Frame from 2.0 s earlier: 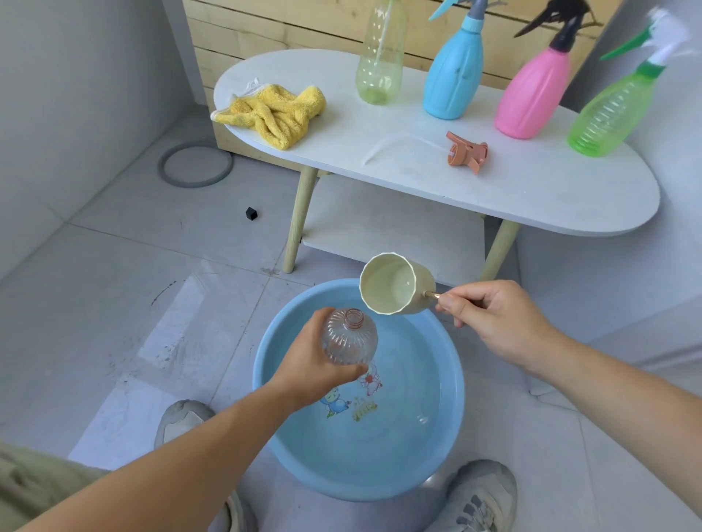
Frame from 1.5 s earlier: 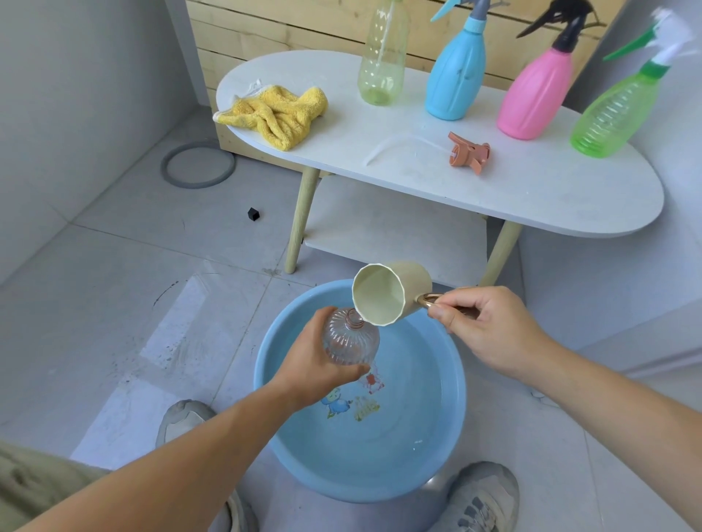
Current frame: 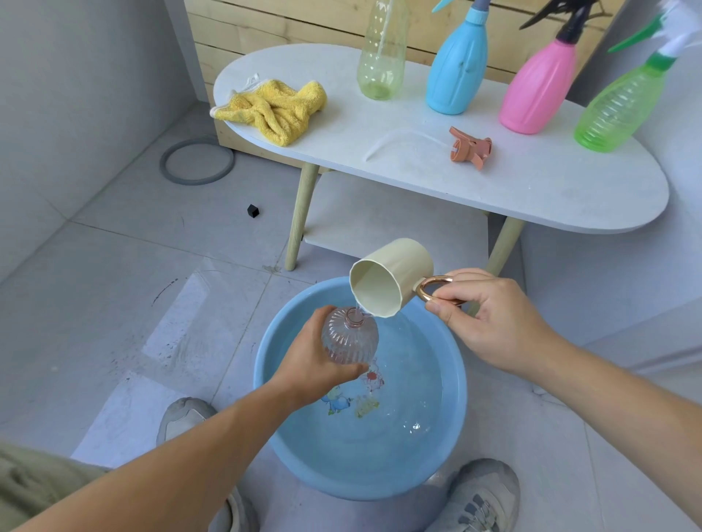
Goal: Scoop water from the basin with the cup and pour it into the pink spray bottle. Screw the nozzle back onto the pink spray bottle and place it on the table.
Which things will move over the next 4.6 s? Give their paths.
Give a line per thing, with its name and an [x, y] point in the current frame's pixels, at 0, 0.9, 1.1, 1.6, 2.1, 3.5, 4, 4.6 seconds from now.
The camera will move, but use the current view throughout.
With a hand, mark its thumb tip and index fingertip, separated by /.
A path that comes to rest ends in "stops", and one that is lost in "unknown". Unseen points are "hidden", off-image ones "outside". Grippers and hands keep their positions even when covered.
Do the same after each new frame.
cream cup with gold ring handle: [392, 276] [391, 278] [404, 288] [413, 292] [419, 272] [571, 162] [580, 130] [580, 130]
clear pink ribbed spray bottle: [350, 337] [350, 336] [348, 336] [347, 338] [353, 324] [471, 201] [464, 197] [425, 174]
salmon pink spray nozzle: [469, 148] [469, 148] [469, 148] [469, 148] [469, 148] [469, 148] [469, 148] [483, 114]
left hand: [367, 368]/[338, 308] [366, 368]/[339, 310] [364, 368]/[339, 311] [363, 368]/[337, 311] [367, 355]/[346, 295] [479, 238]/[478, 164] [472, 232]/[468, 159] [438, 206]/[428, 140]
right hand: [429, 305]/[433, 315] [429, 299]/[425, 308] [434, 300]/[433, 315] [430, 324]/[440, 334] [443, 311]/[452, 320] [634, 152]/[621, 162] [500, 97]/[498, 117] [459, 116]/[467, 120]

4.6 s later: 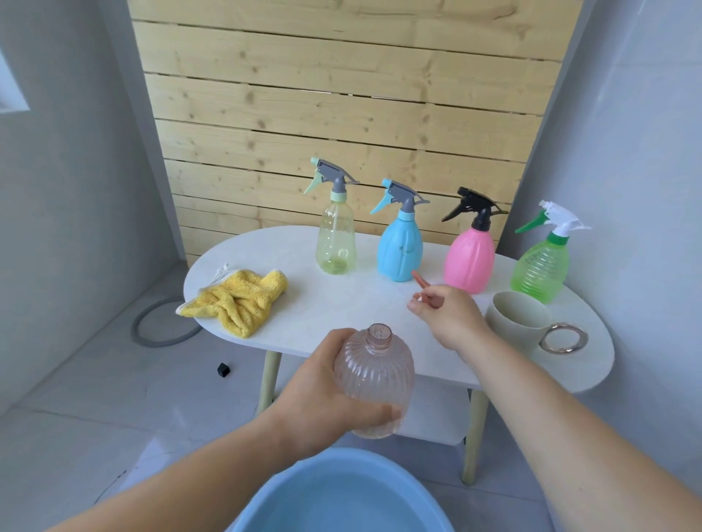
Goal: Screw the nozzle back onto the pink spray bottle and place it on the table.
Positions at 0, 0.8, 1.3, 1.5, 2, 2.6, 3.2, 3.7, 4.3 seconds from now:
clear pink ribbed spray bottle: [375, 378] [385, 313] [389, 295] [385, 292] [381, 295] stops
salmon pink spray nozzle: [426, 293] [518, 198] [433, 205] [399, 213] [378, 240] [376, 240] [373, 238] [375, 238] [379, 242]
left hand: [391, 414]/[373, 344] [405, 338]/[372, 282] [409, 315]/[380, 271] [405, 311]/[378, 271] [401, 313]/[376, 275] [396, 319]/[368, 269] [393, 316]/[368, 271] [397, 316]/[370, 272] [399, 319]/[369, 276]
right hand: [404, 299]/[412, 301] [487, 232]/[493, 213] [431, 249]/[421, 224] [401, 250]/[388, 235] [390, 262]/[370, 218] [388, 261]/[367, 230] [373, 264]/[368, 222] [377, 265]/[369, 223] [381, 271]/[382, 261]

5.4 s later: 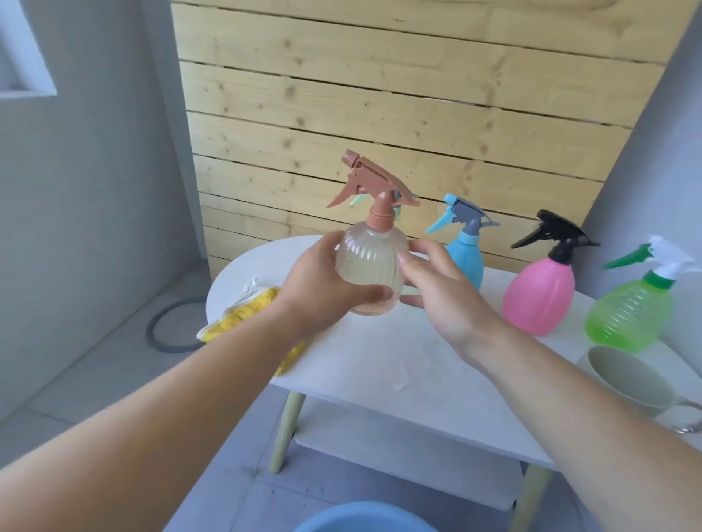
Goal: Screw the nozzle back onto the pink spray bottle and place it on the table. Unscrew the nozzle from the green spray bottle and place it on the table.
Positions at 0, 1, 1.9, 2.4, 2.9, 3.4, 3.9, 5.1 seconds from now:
clear pink ribbed spray bottle: [372, 267] [304, 248] stops
salmon pink spray nozzle: [375, 186] [302, 195] stops
clear pale green spray bottle: [381, 256] [381, 256] [382, 258] [438, 289] [461, 527] outside [405, 501] [393, 496]
gray and pale green spray nozzle: [386, 186] [386, 186] [385, 187] [486, 190] [561, 386] [553, 419] [576, 356] [484, 371]
left hand: [387, 293]/[361, 243] [314, 263]/[292, 229] [393, 261]/[370, 221] [457, 307]/[448, 222] outside/[480, 436] outside/[483, 455] outside/[427, 426] [432, 524]/[405, 432]
right hand: [398, 251]/[392, 245] [321, 238]/[315, 227] [379, 207]/[395, 210] [462, 216]/[471, 223] [542, 430]/[545, 423] [518, 456]/[526, 444] [540, 399]/[546, 355] [491, 367]/[508, 381]

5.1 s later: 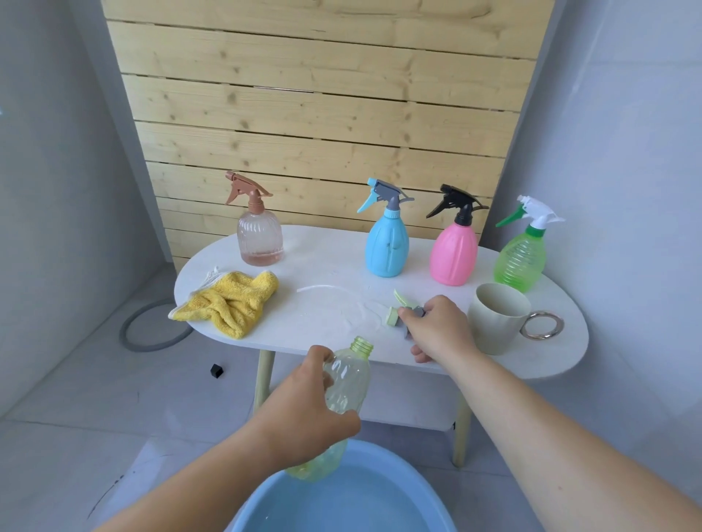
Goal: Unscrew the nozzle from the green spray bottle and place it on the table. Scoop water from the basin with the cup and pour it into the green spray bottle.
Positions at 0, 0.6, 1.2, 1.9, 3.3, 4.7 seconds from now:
cream cup with gold ring handle: [498, 318] [498, 318] [490, 328] [378, 506] [361, 518] [384, 413]
clear pale green spray bottle: [335, 406] [389, 414] [371, 435] outside outside [325, 513]
left hand: [355, 410]/[337, 357] [406, 422]/[392, 367] [391, 446]/[379, 381] outside/[331, 516] outside outside/[331, 468]
right hand: [406, 308]/[419, 317] [544, 296]/[540, 303] [528, 337]/[533, 356] [396, 509]/outside [388, 517]/outside [456, 422]/[451, 454]

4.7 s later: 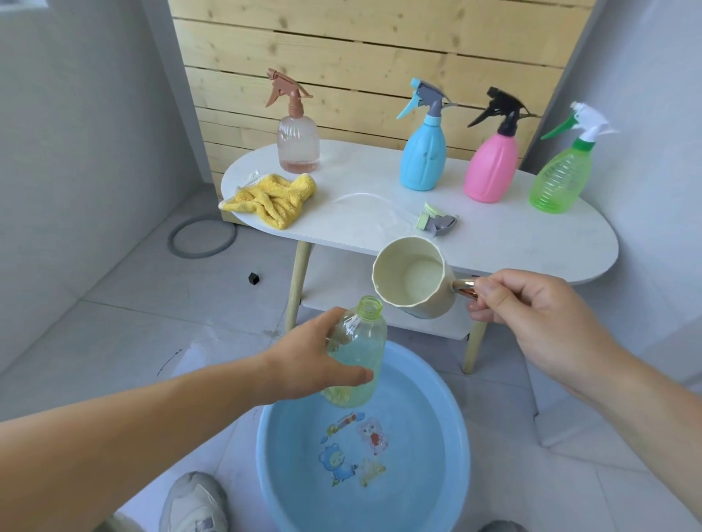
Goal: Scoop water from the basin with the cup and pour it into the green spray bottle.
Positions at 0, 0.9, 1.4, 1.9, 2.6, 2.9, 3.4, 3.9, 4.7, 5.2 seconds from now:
cream cup with gold ring handle: [414, 276] [412, 274] [414, 272] [417, 268] [416, 267] [417, 266] [416, 263] [416, 259] [409, 256] [396, 258]
right hand: [478, 280]/[470, 305] [471, 281]/[459, 293] [473, 279]/[463, 292] [480, 281]/[462, 290] [471, 283]/[460, 294] [471, 286]/[458, 292] [471, 284]/[458, 288] [471, 284]/[457, 290] [463, 294]/[458, 303] [448, 305]/[453, 310]

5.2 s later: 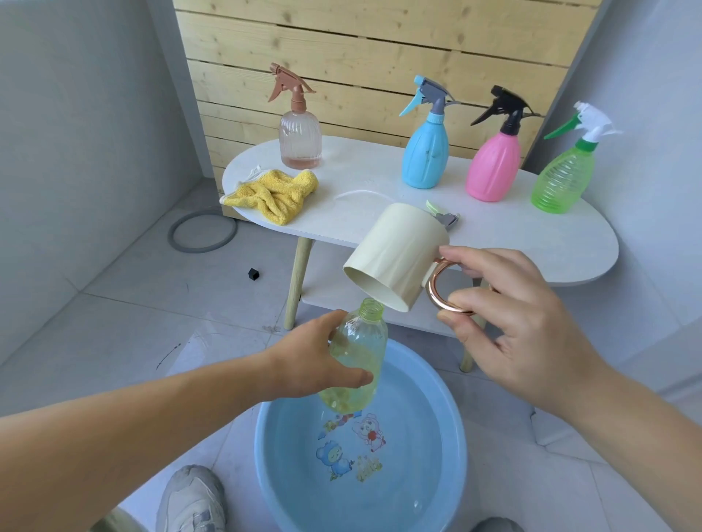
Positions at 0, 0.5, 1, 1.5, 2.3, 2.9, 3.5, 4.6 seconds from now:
cream cup with gold ring handle: [397, 256] [391, 323] [383, 379] [380, 381] [374, 384] [393, 320] [401, 272] [402, 268]
clear pale green spray bottle: [354, 356] [340, 363] [335, 360] [331, 368] [331, 368] [330, 356] [345, 348] [347, 351]
left hand: [373, 375]/[363, 328] [355, 390]/[351, 348] [348, 380]/[346, 343] [341, 395]/[341, 347] [343, 397]/[346, 353] [344, 386]/[344, 333] [364, 378]/[353, 327] [363, 381]/[356, 330]
right hand: [448, 303]/[453, 308] [425, 325]/[422, 348] [394, 381]/[409, 404] [389, 394]/[404, 415] [392, 389]/[403, 411] [435, 321]/[436, 345] [461, 282]/[448, 297] [454, 286]/[446, 296]

